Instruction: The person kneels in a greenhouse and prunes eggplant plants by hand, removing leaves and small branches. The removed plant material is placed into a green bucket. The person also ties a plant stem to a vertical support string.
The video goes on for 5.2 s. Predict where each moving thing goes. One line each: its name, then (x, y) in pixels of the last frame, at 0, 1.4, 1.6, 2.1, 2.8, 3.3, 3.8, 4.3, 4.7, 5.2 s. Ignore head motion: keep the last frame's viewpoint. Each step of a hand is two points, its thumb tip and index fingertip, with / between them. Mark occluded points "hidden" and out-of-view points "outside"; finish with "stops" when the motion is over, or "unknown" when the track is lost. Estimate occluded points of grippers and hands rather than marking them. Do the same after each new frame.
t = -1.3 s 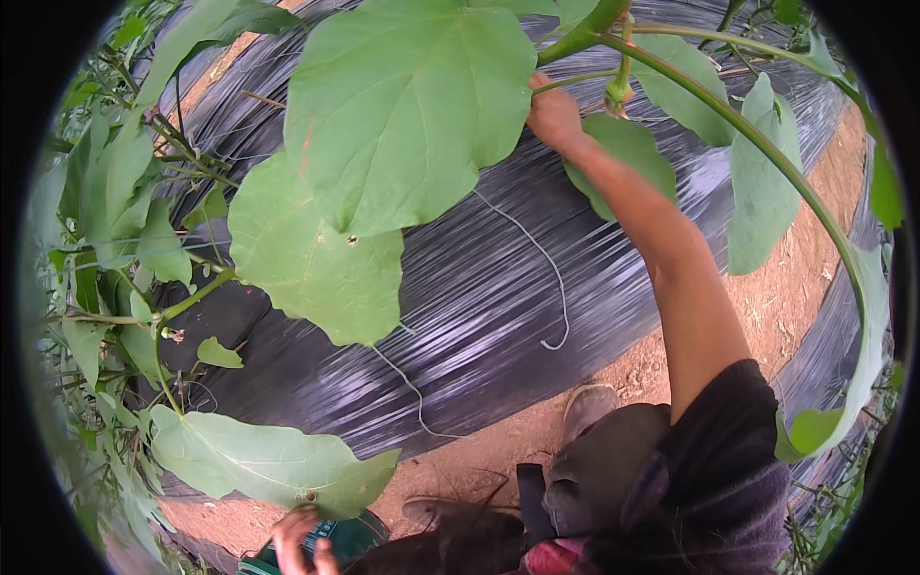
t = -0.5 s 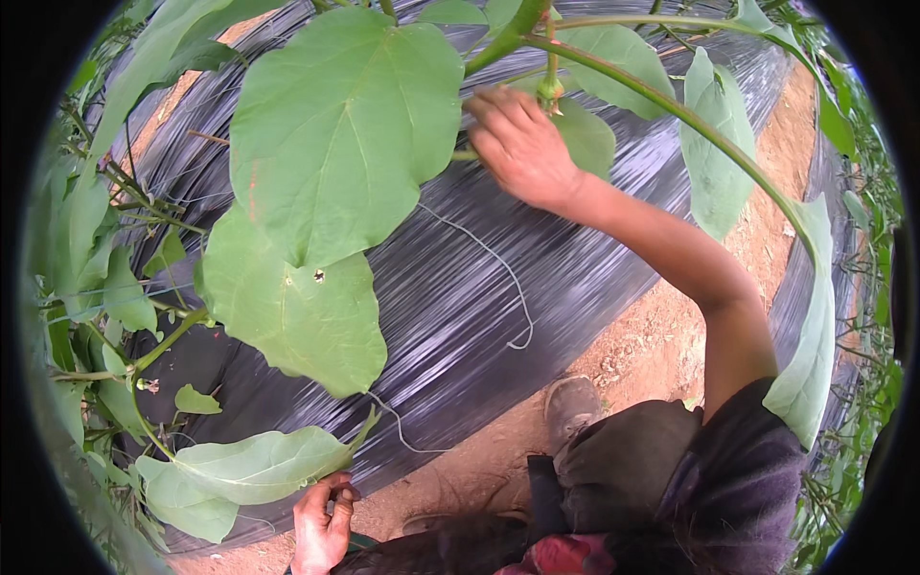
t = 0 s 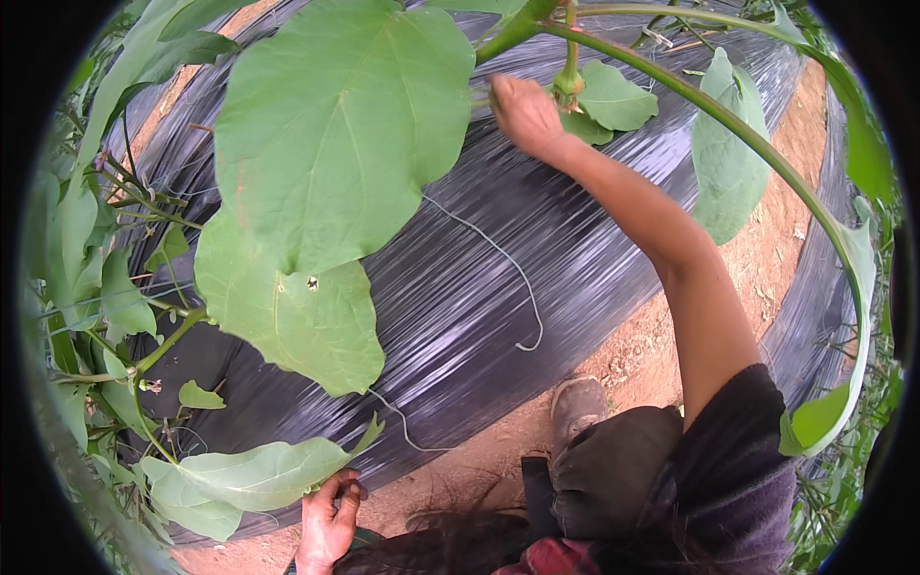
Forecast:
bunch of eggplant leaves: (601, 105) (541, 141) (548, 141) (571, 154) (496, 198) (435, 237) (413, 257) (368, 182) (352, 187) (414, 212)
left hand: (354, 489)/(354, 479) (364, 511)/(367, 495) (345, 532)/(363, 511) (387, 534)/(384, 511) (408, 545)/(408, 525) (390, 551)/(390, 522) (399, 556)/(407, 537) (404, 531)/(400, 509) (397, 521)/(396, 495) (386, 504)/(377, 476)
right hand: (492, 98)/(491, 85) (405, 170)/(407, 161) (404, 163)/(406, 154) (461, 159)/(459, 143) (459, 165)/(458, 153) (448, 87)/(432, 83) (435, 135)/(439, 148) (329, 63)/(336, 50) (325, 99)/(317, 70) (385, 190)/(381, 171)

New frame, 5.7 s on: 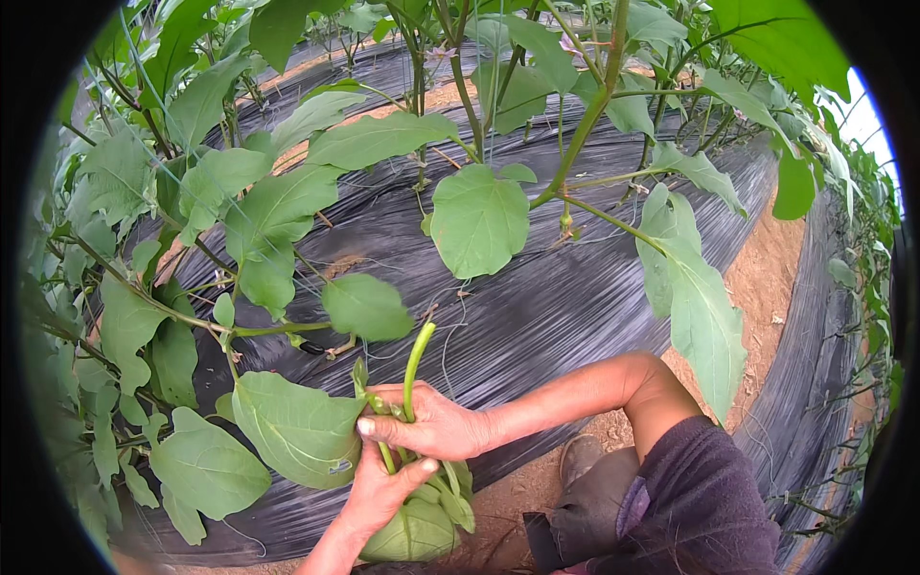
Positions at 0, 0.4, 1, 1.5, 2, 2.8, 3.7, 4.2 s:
bunch of eggplant leaves: (414, 496) (428, 491) (420, 485) (416, 484) (406, 489) (410, 515) (402, 520) (406, 522)
left hand: (432, 461)/(400, 408) (422, 442)/(429, 444) (448, 437)/(448, 430) (449, 437)/(446, 430) (442, 439)/(438, 431) (433, 467)/(430, 459) (424, 475)/(422, 467) (426, 475)/(424, 468)
right hand: (360, 427)/(369, 427) (422, 411)/(417, 359) (595, 120)/(577, 109) (590, 145)/(582, 142) (580, 167)/(580, 162) (521, 102)/(514, 95) (531, 129)/(543, 133) (503, 37)/(490, 8)

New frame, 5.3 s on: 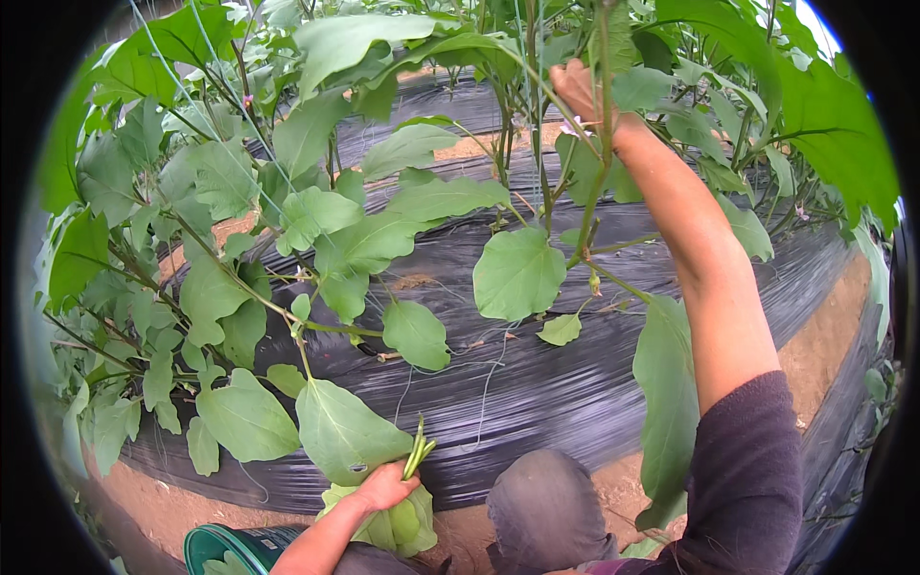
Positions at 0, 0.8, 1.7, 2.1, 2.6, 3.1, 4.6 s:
bunch of eggplant leaves: (391, 515) (397, 513) (402, 512) (406, 515) (404, 518) (414, 518) (283, 534)
leafy eggplant side shoot: hidden hidden (581, 201) (574, 202) (594, 187) (723, 228) hidden
left hand: (417, 480)/(416, 477) (422, 476)/(423, 474) (417, 474)/(418, 469) (420, 472)/(415, 467) (416, 474)/(412, 468) (417, 463)/(423, 464) (241, 502)/(224, 472)
right hand: (564, 78)/(560, 72) (601, 109)/(609, 103) (582, 138)/(595, 139) (579, 154)/(595, 146) (613, 151)/(626, 145) (712, 278)/(714, 273) (253, 492)/(222, 417)

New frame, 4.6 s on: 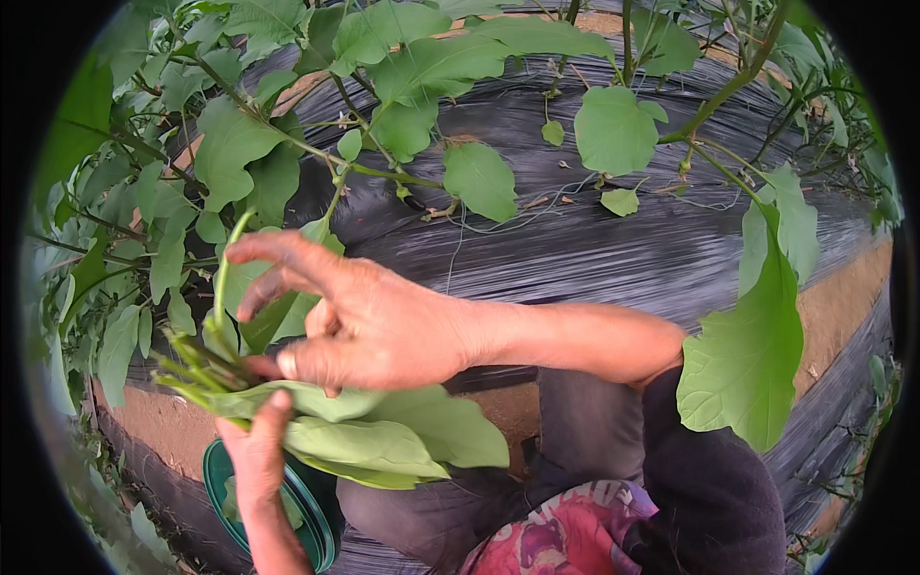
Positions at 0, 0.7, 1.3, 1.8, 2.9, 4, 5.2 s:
bunch of eggplant leaves: (352, 424) (256, 546) (282, 504) (244, 494) (242, 485) stops
flowering eggplant stem: (299, 144) (299, 144) (299, 144) (299, 144) (270, 143) (326, 106) (361, 62)
thin blue-green support string: hidden (430, 130) (433, 123) (438, 104) (382, 86) (354, 49) (360, 88)
left hand: (271, 391)/(247, 354) (331, 487)/(323, 479) (347, 469)/(342, 463) (302, 499)/(299, 497) (323, 173)/(335, 183) (372, 134)/(363, 129) (368, 117)/(373, 111)
right hand: (297, 365)/(253, 256) (406, 312)/(395, 305) (432, 136)/(439, 133) (412, 121)/(418, 117) (365, 139)/(371, 139) (351, 86)/(352, 62) (345, 65)/(367, 59)

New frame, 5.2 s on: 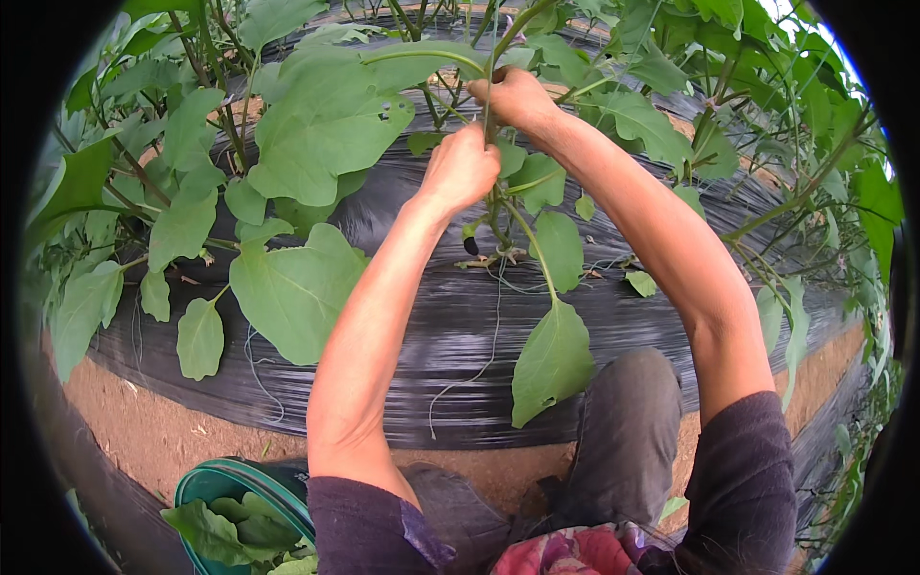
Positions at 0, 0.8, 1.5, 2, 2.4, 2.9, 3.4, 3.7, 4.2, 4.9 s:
flowering eggplant stem: (490, 89) (534, 112) (520, 117) (502, 130) (533, 127) (486, 149) (441, 118) (458, 99) (460, 79) (436, 78)
thin blue-green support string: (487, 115) (475, 96) (483, 95) (452, 68) (474, 42) hidden hidden hidden (463, 15) outside
left hand: (491, 147)/(487, 143) (477, 136)/(470, 151) (492, 140)/(479, 126) (479, 81)/(456, 90) (488, 71)/(469, 75) outside (227, 82)/(241, 72) (303, 63)/(320, 50) (453, 82)/(435, 84) outside
right hand: (476, 84)/(488, 88) (537, 74)/(535, 83) (516, 101)/(509, 103) (487, 135)/(479, 137) (524, 117)/(513, 122) (468, 159)/(463, 158) (501, 142)/(511, 129) (563, 25)/(572, 25) outside outside

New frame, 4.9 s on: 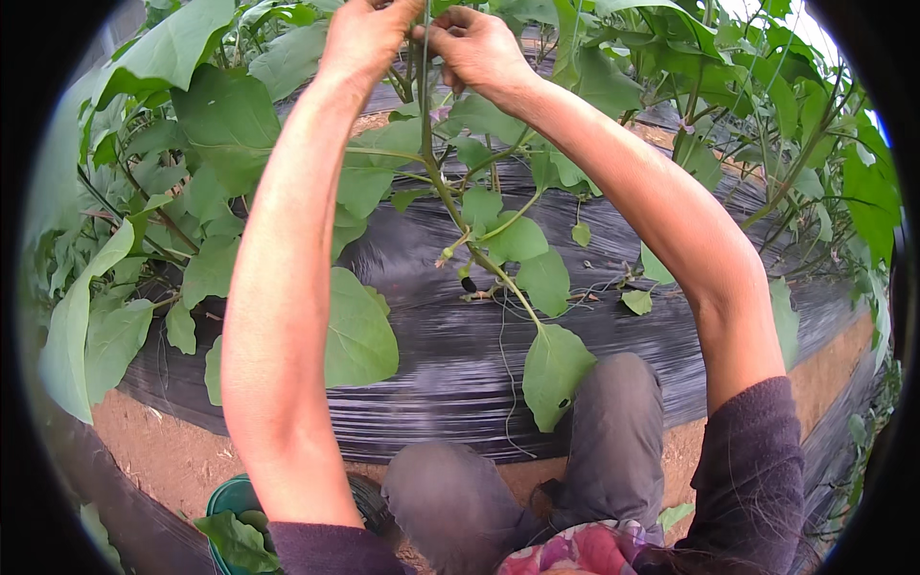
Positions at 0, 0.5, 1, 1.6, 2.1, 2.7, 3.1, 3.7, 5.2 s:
flowering eggplant stem: (427, 144) (417, 164) (467, 183) (461, 175) stops
thin blue-green support string: (427, 36) (454, 62) hidden hidden hidden hidden hidden hidden hidden
eggplant shoot with a broad leaf: hidden hidden (567, 162) (532, 155) (521, 159) (554, 182) (557, 183) (563, 185) (572, 284)
left hand: outside/(412, 5) (310, 8)/(316, 18) (454, 142)/(449, 133) (495, 198)/(484, 204) (448, 198)/(455, 197) (461, 220)/(460, 226) (463, 221)/(462, 227) (474, 222)/(475, 228) (538, 197)/(526, 185)
right hand: (418, 36)/(430, 44) (455, 78)/(453, 93) (537, 250)/(531, 234) (521, 233)/(521, 231) (517, 210)/(516, 215) (486, 193)/(478, 185) (483, 200)/(472, 202) (499, 213)/(497, 213) (508, 195)/(509, 181)

